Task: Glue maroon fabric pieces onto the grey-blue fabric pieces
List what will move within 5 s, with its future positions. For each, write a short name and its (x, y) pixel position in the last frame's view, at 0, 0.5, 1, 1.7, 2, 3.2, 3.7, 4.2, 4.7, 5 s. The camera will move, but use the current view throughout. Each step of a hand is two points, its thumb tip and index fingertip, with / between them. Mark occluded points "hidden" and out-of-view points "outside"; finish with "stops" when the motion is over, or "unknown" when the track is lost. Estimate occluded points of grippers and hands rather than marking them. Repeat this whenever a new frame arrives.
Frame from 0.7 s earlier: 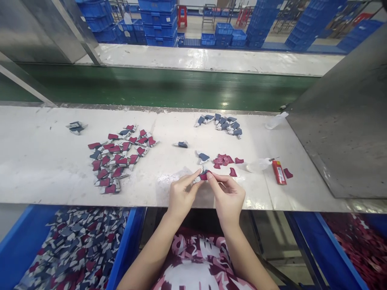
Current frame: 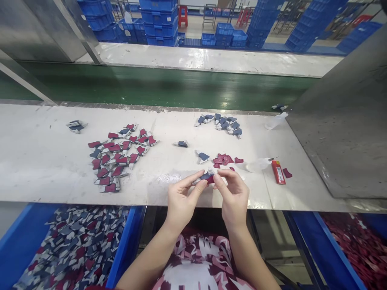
clear glue bottle: (258, 165) (258, 165) (258, 165) (258, 165) (258, 165) (258, 165) (258, 165) (256, 175) (265, 186) (261, 189)
grey-blue fabric piece: (206, 176) (209, 176) (211, 176) (205, 175) (204, 178) (162, 170) hidden hidden hidden (147, 169)
maroon fabric piece: (210, 180) (213, 181) (212, 183) (205, 178) (206, 175) (166, 168) hidden hidden hidden hidden
grey-blue fabric piece: (279, 107) (279, 107) (279, 107) (279, 107) (279, 107) (279, 107) (279, 107) (235, 98) (232, 137) (203, 171)
left hand: (206, 181)/(203, 170) (210, 184)/(209, 171) (209, 181)/(209, 170) (204, 182)/(206, 171) (201, 181)/(205, 174) (161, 169)/(165, 168) (188, 110)/(189, 109) (229, 103)/(226, 98) (222, 134)/(221, 140) (199, 170)/(201, 171)
right hand: (215, 177)/(214, 172) (219, 177)/(210, 173) (217, 178)/(210, 172) (207, 174)/(204, 171) (203, 184)/(208, 166) (222, 176)/(227, 169) (244, 166)/(245, 162) (251, 171)/(257, 161) (254, 176)/(269, 172) (248, 178)/(253, 173)

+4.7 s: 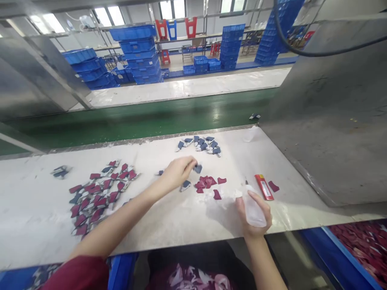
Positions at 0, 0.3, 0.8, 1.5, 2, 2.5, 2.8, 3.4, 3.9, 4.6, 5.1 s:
clear glue bottle: (253, 208) (248, 213) (215, 208) (214, 205) (218, 208) (216, 209) (212, 209) (208, 208) (209, 206) (252, 182) (247, 183)
grey-blue fabric piece: (197, 168) (178, 206) (182, 207) (183, 206) (184, 206) (184, 206) (184, 207) (184, 206) (185, 206) (184, 200) (184, 200)
left hand: (196, 160)/(199, 166) (181, 202)/(184, 201) (185, 210)/(185, 207) (186, 210)/(185, 207) (187, 210)/(185, 207) (188, 210)/(186, 205) (187, 209)/(186, 206) (187, 209)/(185, 207) (188, 210)/(185, 207) (183, 186)/(182, 176) (190, 130)/(188, 126)
right hand: (237, 199)/(249, 193) (229, 204)/(235, 196) (201, 204)/(204, 200) (201, 202)/(203, 199) (207, 203)/(208, 201) (204, 204)/(205, 204) (200, 205)/(201, 204) (196, 205)/(199, 201) (199, 203)/(201, 201) (239, 180)/(261, 177) (213, 183)/(212, 175)

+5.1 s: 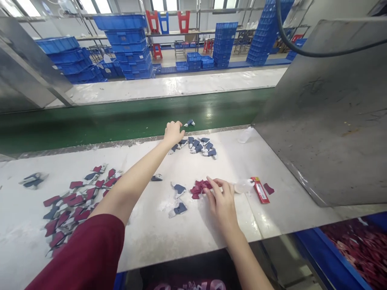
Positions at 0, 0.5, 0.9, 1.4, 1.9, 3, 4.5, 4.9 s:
grey-blue fabric piece: (178, 209) (178, 209) (178, 209) (180, 212) (179, 215) (179, 225) (176, 232) (178, 241)
maroon fabric piece: hidden (204, 189) (208, 188) (183, 210) (180, 219) (182, 231) (177, 227) (178, 238)
grey-blue fabric piece: (189, 123) (184, 122) (183, 137) stops
left hand: (184, 130)/(182, 126) (181, 127)/(181, 124) (176, 145)/(178, 141) (178, 213)/(180, 207) (177, 223)/(179, 213) (177, 237)/(177, 229) (172, 235)/(177, 227) (172, 239)/(179, 241)
right hand: (209, 189)/(207, 180) (205, 189)/(202, 188) (214, 192)/(211, 188) (185, 209)/(189, 206) (185, 219)/(188, 217) (187, 226)/(183, 215) (179, 237)/(180, 218) (176, 246)/(171, 239)

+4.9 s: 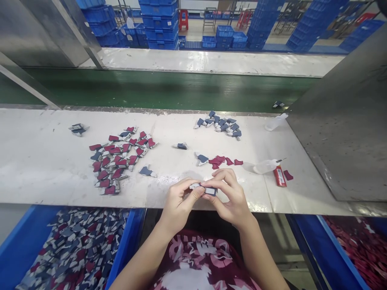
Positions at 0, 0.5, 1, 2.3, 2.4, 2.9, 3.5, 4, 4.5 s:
clear glue bottle: (265, 167) (265, 167) (265, 167) (228, 185) (228, 185) (233, 186) (226, 186) (223, 186) (223, 184)
grey-blue fabric piece: (206, 189) (166, 156) (154, 149) stops
maroon fabric piece: (207, 186) (169, 154) hidden hidden hidden hidden hidden hidden hidden
grey-blue fabric piece: (181, 146) (181, 146) (182, 148) (200, 180) stops
left hand: (203, 186)/(207, 190) (169, 157)/(168, 156) (178, 151)/(182, 148) (200, 182)/(195, 181) stops
right hand: (205, 192)/(203, 185) (218, 176)/(219, 164) (244, 168)/(263, 159) (218, 178)/(220, 176) (218, 178)/(220, 176) (225, 178)/(224, 178) (218, 179)/(217, 180) (214, 178)/(214, 178) (214, 178)/(214, 176)

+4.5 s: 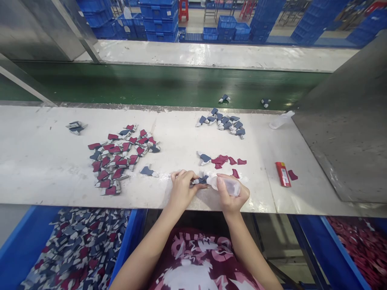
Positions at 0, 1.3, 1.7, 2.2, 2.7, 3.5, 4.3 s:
clear glue bottle: (227, 185) (269, 168) stops
grey-blue fabric piece: (201, 180) (200, 177) (200, 177) (200, 177) (200, 177) (203, 178) (213, 183)
maroon fabric piece: (235, 173) (235, 173) (234, 176) (234, 179) (235, 181) (228, 182) (214, 187)
grey-blue fabric piece: (224, 99) (224, 99) (211, 88) hidden hidden hidden hidden
grey-blue fabric piece: (265, 102) (265, 102) (265, 102) (257, 81) (277, 89) hidden hidden
left hand: (203, 181)/(198, 182) (201, 101)/(199, 98) (201, 98)/(203, 92) (237, 99)/(232, 95) (235, 105)/(228, 112) (206, 181)/(204, 176) (216, 189)/(213, 184)
right hand: (218, 179)/(218, 177) (262, 176)/(285, 174) (227, 203)/(232, 180) (233, 192)/(227, 186) (236, 188)/(229, 182) (235, 180)/(232, 181) (220, 183)/(220, 183)

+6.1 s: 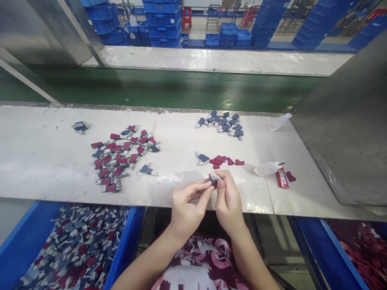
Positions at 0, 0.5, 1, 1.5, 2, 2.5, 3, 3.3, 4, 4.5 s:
clear glue bottle: (267, 169) (267, 169) (267, 169) (267, 169) (267, 169) (267, 169) (267, 169) (267, 169) (247, 188) (233, 183)
grey-blue fabric piece: (213, 178) (209, 177) (212, 177) (206, 182) (206, 183) (207, 188) (189, 174) hidden hidden hidden
maroon fabric piece: (215, 184) (213, 183) (211, 181) (210, 179) (209, 183) (199, 177) (192, 172) hidden hidden hidden
grey-blue fabric piece: (203, 158) (203, 158) (203, 158) (203, 158) (203, 158) (203, 158) (203, 158) (203, 158) (202, 173) (202, 176)
left hand: (211, 189)/(212, 184) (208, 187)/(211, 185) (209, 189)/(210, 185) (205, 185)/(210, 178) (207, 186)/(211, 180) (208, 185)/(210, 188) (187, 174)/(189, 172) (168, 155)/(166, 139) (200, 173)/(202, 171) (202, 180)/(202, 175)
right hand: (220, 179)/(210, 176) (214, 177)/(207, 176) (212, 180)/(208, 175) (219, 176)/(206, 178) (213, 179)/(208, 180) (208, 190)/(206, 182) (204, 185)/(200, 174) (251, 177)/(256, 172) (235, 180)/(234, 170) (219, 175)/(224, 174)

